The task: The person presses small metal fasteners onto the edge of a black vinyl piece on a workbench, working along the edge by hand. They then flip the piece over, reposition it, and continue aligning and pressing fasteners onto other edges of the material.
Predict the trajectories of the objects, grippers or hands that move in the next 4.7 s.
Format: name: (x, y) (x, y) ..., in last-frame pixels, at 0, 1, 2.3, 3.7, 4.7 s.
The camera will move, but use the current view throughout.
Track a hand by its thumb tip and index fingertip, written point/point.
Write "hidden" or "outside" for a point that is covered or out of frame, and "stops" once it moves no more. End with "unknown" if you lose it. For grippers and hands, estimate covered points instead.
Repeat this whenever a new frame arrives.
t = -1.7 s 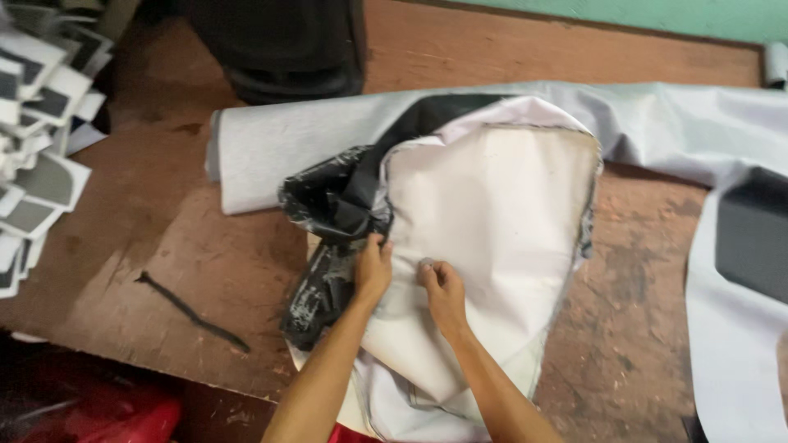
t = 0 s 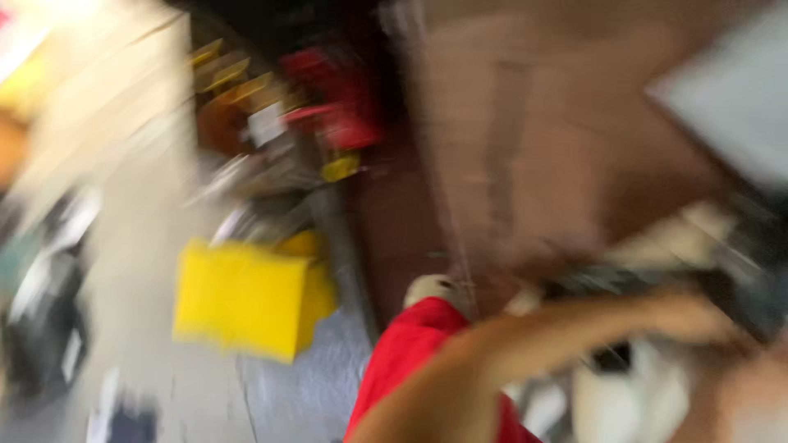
black and white vinyl seat cover: (665, 345) (641, 402) (672, 410) (688, 406) (698, 437)
small metal razor blade: hidden (672, 387) (724, 401) hidden outside
black edging strip: hidden (614, 358) (704, 377) (660, 400) (645, 418)
left hand: (786, 347)/outside (710, 339)/(699, 333) (721, 381)/(728, 377) (674, 373)/(675, 361) (681, 428)/(677, 430)
right hand: (781, 281)/(733, 287) (667, 392)/(654, 384) (719, 386)/(714, 386) unknown

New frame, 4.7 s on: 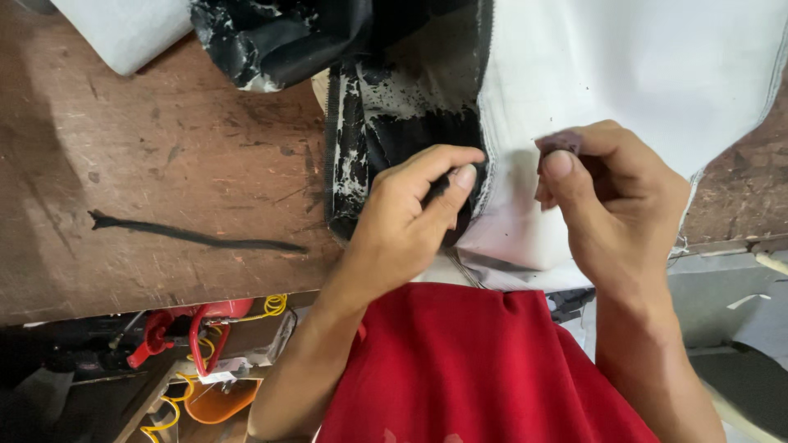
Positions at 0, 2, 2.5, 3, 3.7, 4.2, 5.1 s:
black and white vinyl seat cover: (517, 98) hidden hidden (628, 40) outside outside (524, 8)
small metal razor blade: (558, 144) hidden hidden hidden hidden outside (713, 81)
black edging strip: (462, 197) (107, 275) (54, 266) stops
left hand: (470, 173)/(481, 162) (116, 309)/(101, 299) (222, 242)/(152, 217) unknown

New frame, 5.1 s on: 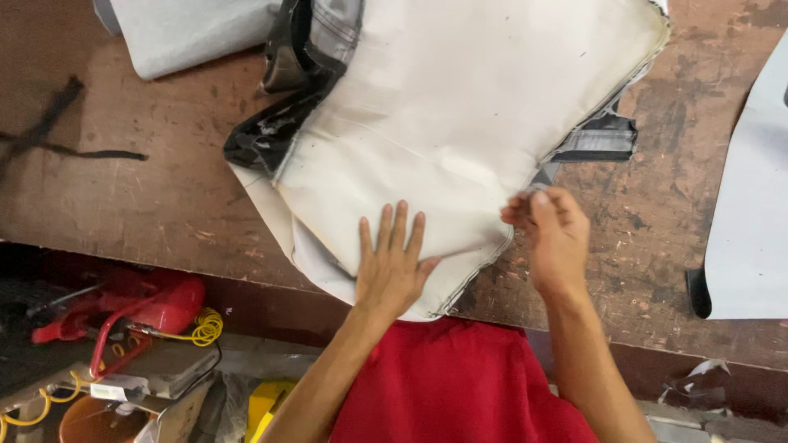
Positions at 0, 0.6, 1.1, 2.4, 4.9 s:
black and white vinyl seat cover: (431, 123) (441, 129) (437, 144) (392, 62) (382, 108)
small metal razor blade: (532, 192) (447, 201) hidden (536, 166) hidden
left hand: (436, 255)/(419, 211) (425, 254)/(410, 224) (317, 233)/(288, 218) (182, 112)/(145, 66) (431, 47)/outside
right hand: (539, 197)/(525, 198) (453, 204)/(448, 198) (459, 228)/(452, 224) (544, 174)/(530, 168) (538, 131)/(539, 131)

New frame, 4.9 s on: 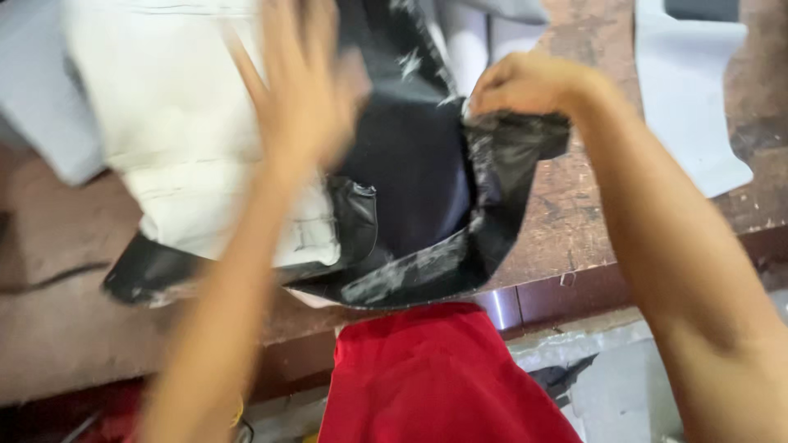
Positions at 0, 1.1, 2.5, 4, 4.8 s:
black and white vinyl seat cover: (332, 135) (327, 247) (314, 253) stops
small metal razor blade: hidden (472, 259) (437, 247) (441, 240) hidden
left hand: (363, 66)/outside (453, 236)/(428, 255) (430, 261)/(426, 261) stops
right hand: (480, 107)/(480, 106) (478, 259)/(467, 258) (444, 250)/(444, 245) (452, 244)/(449, 237) (444, 250)/(434, 243)

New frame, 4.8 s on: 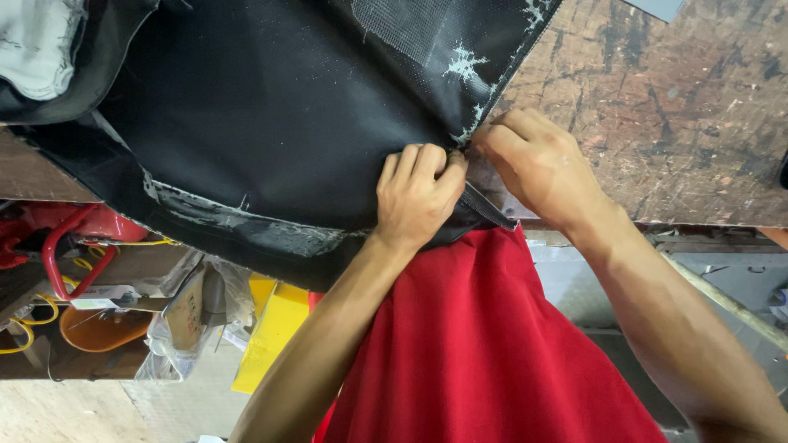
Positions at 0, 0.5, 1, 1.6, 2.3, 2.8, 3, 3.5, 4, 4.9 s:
black and white vinyl seat cover: (283, 98) (279, 95) (280, 97) (281, 101) (280, 96) (278, 104) (279, 116) (321, 143) (326, 145) (319, 129)
small metal razor blade: hidden hidden (477, 145) hidden hidden (456, 93) (453, 95) (450, 85) (459, 69) (469, 72)
left hand: (459, 164)/(459, 159) (459, 166)/(459, 159) (450, 168)/(454, 151) (449, 169)/(456, 153) (454, 166)/(453, 153) (436, 173)/(437, 161) (428, 162)/(430, 150) (496, 205)/(492, 200) (412, 168)/(382, 183) (455, 129)/(444, 151)
right hand: (488, 153)/(479, 139) (489, 153)/(483, 137) (488, 150)/(488, 139) (478, 154)/(479, 141) (500, 131)/(508, 124) (460, 102)/(461, 101) (461, 105)/(462, 106) (458, 98)/(460, 95) (465, 79)/(467, 77) (476, 81)/(473, 80)

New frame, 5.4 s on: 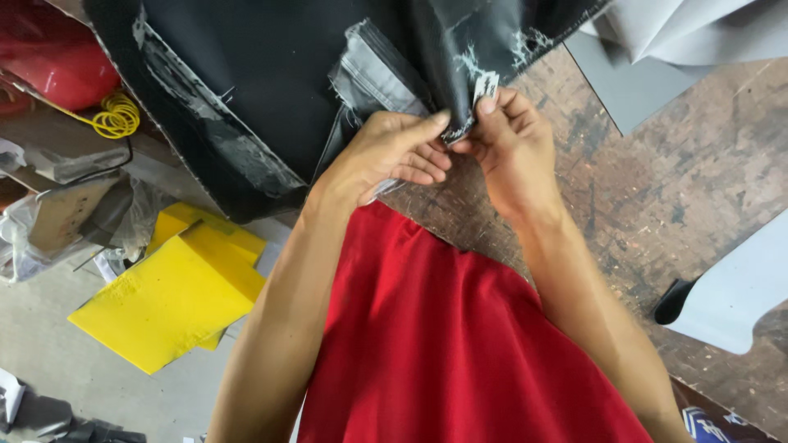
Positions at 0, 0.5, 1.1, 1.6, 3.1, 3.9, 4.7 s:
black and white vinyl seat cover: (320, 62) (327, 72) (320, 88) (289, 86) (300, 98) stops
small metal razor blade: (485, 86) (505, 76) (537, 97) (413, 116) (409, 163) (411, 160) (404, 164)
left hand: (441, 118)/(444, 148) (450, 128)/(456, 148) (455, 139)/(446, 158) (401, 164)/(393, 178) (395, 165)/(390, 178) (394, 165)/(392, 179) (387, 172)/(385, 189)
right hand: (486, 98)/(474, 101) (507, 88)/(495, 92) (537, 104)/(545, 107) (421, 121)/(421, 116) (414, 170)/(419, 163) (414, 167)/(420, 164) (408, 171)/(415, 169)

